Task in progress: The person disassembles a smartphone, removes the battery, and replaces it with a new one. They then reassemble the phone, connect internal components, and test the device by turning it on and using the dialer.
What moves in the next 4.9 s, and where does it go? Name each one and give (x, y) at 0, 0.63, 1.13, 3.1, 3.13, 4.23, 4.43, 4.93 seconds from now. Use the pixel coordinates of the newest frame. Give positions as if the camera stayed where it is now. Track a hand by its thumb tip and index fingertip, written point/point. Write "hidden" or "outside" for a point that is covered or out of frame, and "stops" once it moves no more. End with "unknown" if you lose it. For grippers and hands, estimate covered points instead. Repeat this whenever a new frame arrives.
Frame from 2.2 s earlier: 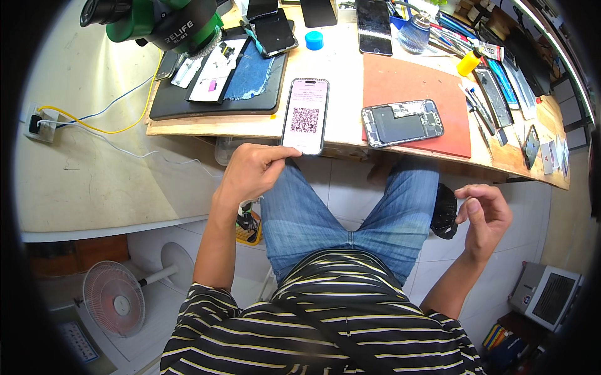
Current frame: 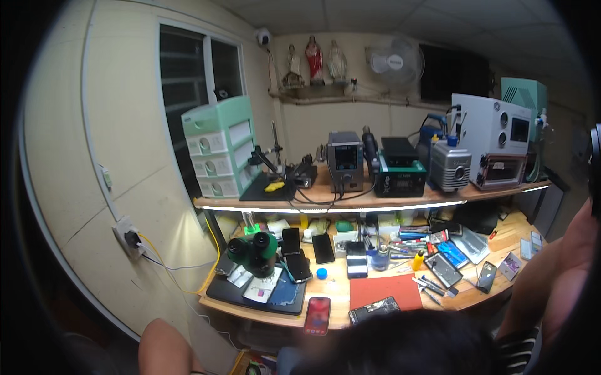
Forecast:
small white sticker: hidden hidden hidden hidden hidden hidden (335, 350) (348, 345)
left hand: (183, 343)/(140, 299) (224, 325)/(200, 297) outside outside outside (325, 320)/(318, 296) (359, 327)/(354, 299) (371, 328)/(372, 294)
right hand: (524, 234)/(538, 220) (558, 245)/(569, 231) (533, 286)/(547, 268) (368, 371)/(366, 369) (370, 368)/(368, 366) (388, 353)/(387, 352) (385, 355)/(385, 353) (388, 348)/(385, 346)

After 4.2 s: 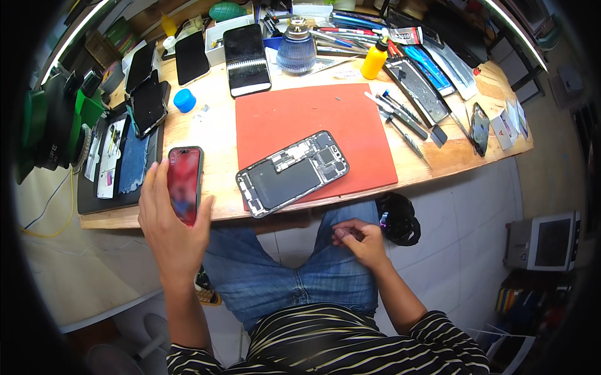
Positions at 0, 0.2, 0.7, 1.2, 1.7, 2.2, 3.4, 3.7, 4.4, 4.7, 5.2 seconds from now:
opened phone with exposed battery: (292, 173) (292, 173) (297, 175) (322, 223) (317, 240) (322, 250) (318, 205) (307, 170) (306, 163) stops
small white sticker: hidden (229, 282) (251, 265) (230, 301) (238, 299) (247, 298) (258, 303) (247, 250) (261, 276) (283, 321) (335, 233)
left hand: (206, 201)/(170, 158) (270, 208)/(240, 149) (294, 206)/(279, 132) (301, 242)/(287, 200) (297, 245)/(301, 241) (310, 239)/(314, 228) (320, 240)/(294, 176) (296, 203)/(299, 130) (317, 207)/(320, 185) (330, 240)/(336, 238) (334, 253)/(326, 212)
right hand: (335, 233)/(332, 229) (331, 235)/(329, 229) (333, 233)/(327, 226) (336, 242)/(326, 222) (330, 250)/(320, 230) (330, 252)/(322, 238) (328, 212)/(321, 202) (324, 207)/(313, 201) (270, 275)/(249, 266) (297, 299)/(285, 297) (345, 233)/(341, 218)

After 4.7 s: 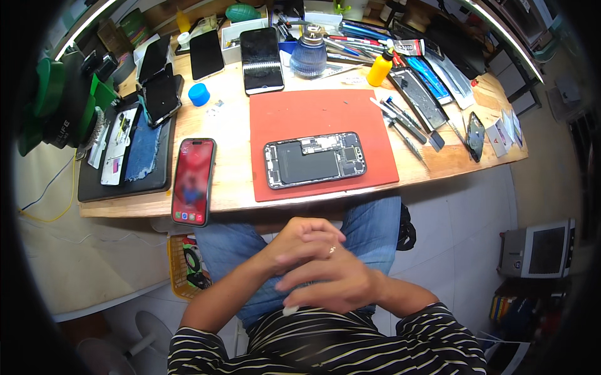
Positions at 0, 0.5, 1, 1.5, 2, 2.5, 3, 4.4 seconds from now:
opened phone with exposed battery: (315, 159) (315, 159) (315, 159) (315, 159) (315, 159) (315, 159) (315, 159) (341, 196)
small white sticker: (290, 310) (340, 227) (341, 230) hidden hidden hidden hidden hidden
left hand: (334, 235)/(339, 234) (338, 247)/(331, 208) (339, 249)/(332, 211) (331, 245)/(331, 238) (332, 257)/(325, 252) (334, 266)/(321, 251) (315, 255)/(312, 245) (332, 233)/(311, 174)
right hand: (304, 289)/(293, 285) (349, 228)/(345, 214) (349, 232)/(345, 216) (339, 243)/(335, 239) (332, 254)/(324, 244) (364, 240)/(359, 253) (398, 233)/(402, 230) (355, 211)/(348, 201)

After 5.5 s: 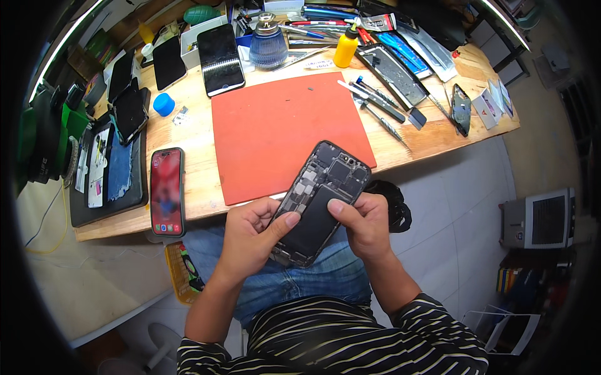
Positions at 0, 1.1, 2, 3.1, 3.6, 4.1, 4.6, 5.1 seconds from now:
smartphone with red wallpaper: (168, 192) (168, 192) (167, 176) hidden (131, 181) stops
opened phone with exposed battery: (317, 203) (307, 171) (292, 161) stops
left hand: (295, 216)/(299, 211) (292, 208)/(270, 147) (178, 185)/(149, 152) unknown
right hand: (331, 202)/(319, 198) (320, 185)/(306, 188) (330, 216)/(319, 213) (497, 101)/(508, 106) (540, 162)/(538, 148) outside outside/(160, 358) unknown

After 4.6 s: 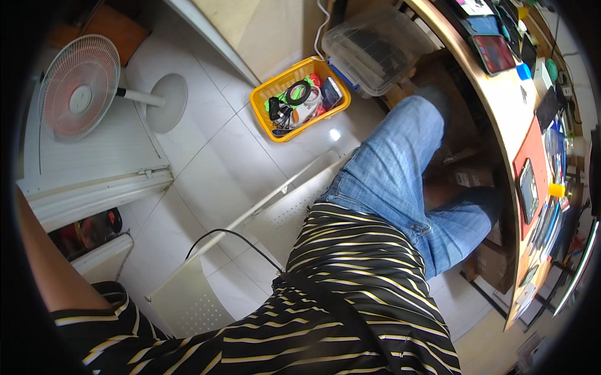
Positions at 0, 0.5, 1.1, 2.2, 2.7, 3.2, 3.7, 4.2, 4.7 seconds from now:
flat blue and purple box: (524, 308) (524, 308) (524, 308) (524, 308) (521, 308) (516, 314) (512, 317) (510, 321) (504, 326)
left hand: (236, 276)/(237, 235) (206, 264)/(206, 213) (160, 97)/(153, 90) (371, 125)/(345, 116) (344, 122)/(313, 113) (317, 125)/(301, 96) (416, 191)/(400, 168) (424, 204)/(407, 182) (439, 243)/(439, 230)

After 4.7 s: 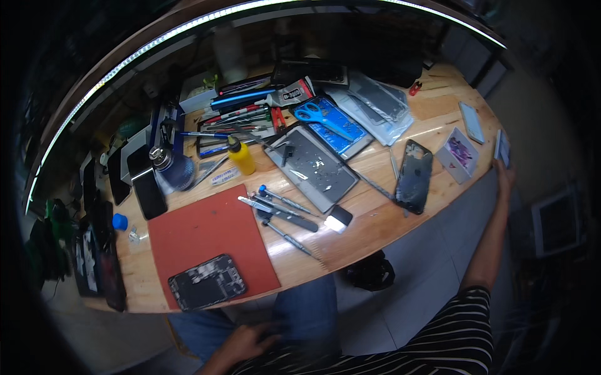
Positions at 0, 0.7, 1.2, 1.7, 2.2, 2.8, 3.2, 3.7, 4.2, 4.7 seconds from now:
flat blue and purple box: (502, 149) (272, 335) (252, 335) (269, 345) (263, 338) (261, 325) (255, 326) (257, 335) (267, 334) (302, 330)
black phone screen panel: hidden hidden hidden hidden hidden (270, 357) (272, 353) (326, 338) (250, 335) (263, 345)
left hand: (281, 341)/(278, 327) outside/(270, 325) (269, 372)/(264, 333) (270, 371)/(289, 340) (266, 342)/(239, 318) (244, 334)/(234, 312) (235, 330)/(230, 313) (231, 337)/(232, 319) (238, 336)/(239, 326) (245, 341)/(251, 332)
right hand: (496, 160)/(509, 162) outside/(291, 333) (282, 374)/(263, 335) outside/(283, 346) (303, 366)/(292, 335) (277, 352)/(279, 339) (264, 352)/(273, 337) (330, 348)/(329, 342) (268, 342)/(277, 323) (320, 337)/(322, 328)

